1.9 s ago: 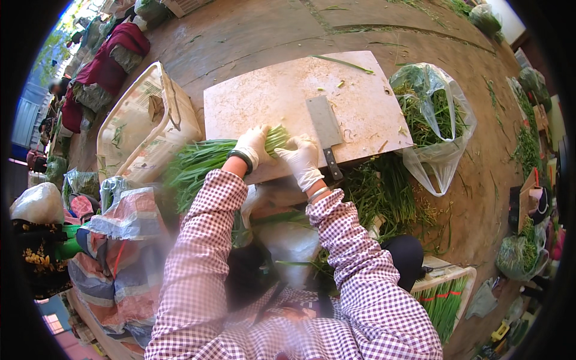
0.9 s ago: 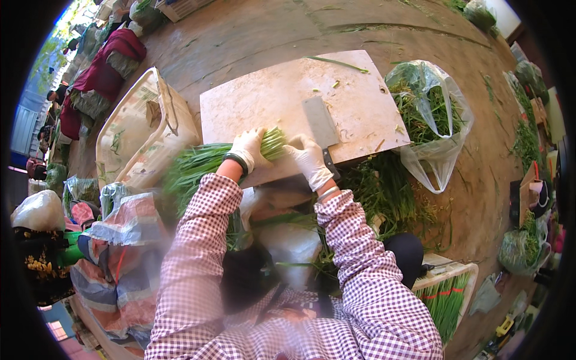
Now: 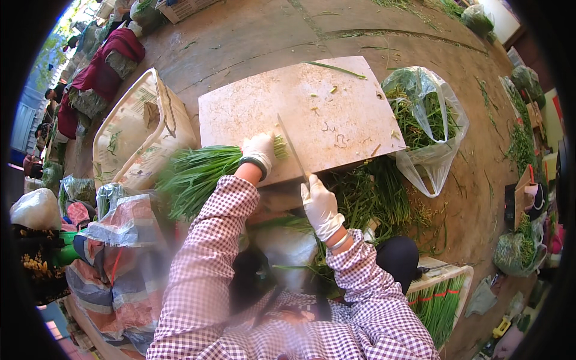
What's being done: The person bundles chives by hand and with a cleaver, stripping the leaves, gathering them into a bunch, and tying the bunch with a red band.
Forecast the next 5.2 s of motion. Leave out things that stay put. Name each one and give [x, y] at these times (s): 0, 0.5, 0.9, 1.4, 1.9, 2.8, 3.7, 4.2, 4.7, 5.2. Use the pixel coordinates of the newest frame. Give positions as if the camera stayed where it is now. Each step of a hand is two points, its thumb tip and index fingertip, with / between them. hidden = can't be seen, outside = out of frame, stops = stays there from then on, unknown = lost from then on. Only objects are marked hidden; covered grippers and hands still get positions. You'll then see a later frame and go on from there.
bunch of chives with red band: [219, 162] [218, 162] [220, 161] [220, 162] [218, 162] [237, 186] [306, 278] [339, 263] [324, 233] [334, 236]
cleaver with black handle: [292, 151] [290, 157] [284, 145] [282, 145] [278, 138] [323, 134] stops
left hand: [277, 156]/[271, 141] [273, 151]/[269, 140] [270, 145]/[269, 138] [269, 148]/[269, 139] [274, 156]/[268, 140] [260, 186]/[248, 158] [324, 269]/[313, 237] [343, 308]/[362, 309] [321, 256]/[315, 234] [335, 258]/[320, 228]
right hand: [303, 184]/[309, 176] [301, 189]/[307, 186] [292, 176]/[299, 173] [289, 171]/[293, 170] [285, 166]/[289, 166] [285, 185]/[291, 153] [358, 240]/[357, 222] [392, 269]/[360, 263] [327, 269]/[331, 245] [351, 232]/[341, 224]

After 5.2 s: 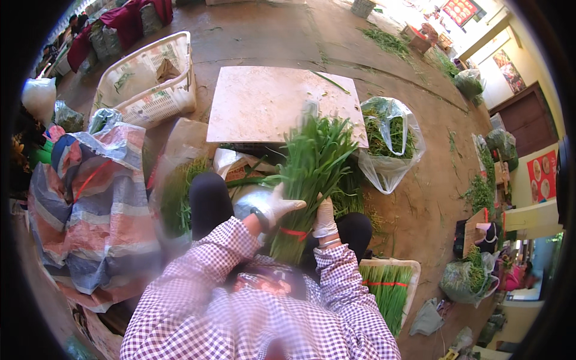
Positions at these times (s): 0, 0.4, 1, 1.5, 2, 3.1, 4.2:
bunch of chives with red band: [303, 187] [309, 192] [306, 195] [309, 198] [305, 194] [309, 198] [308, 191]
left hand: [303, 201]/[293, 180] [309, 204]/[309, 189] [311, 205]/[308, 190] [312, 208]/[303, 189] [310, 202]/[305, 191] [291, 190]/[296, 192] [298, 196]/[303, 194]
right hand: [318, 187]/[310, 182] [328, 200]/[317, 194] [312, 186]/[318, 174] [355, 181]/[359, 172] [304, 184]/[306, 184] [331, 195]/[331, 191] [319, 193]/[337, 178]

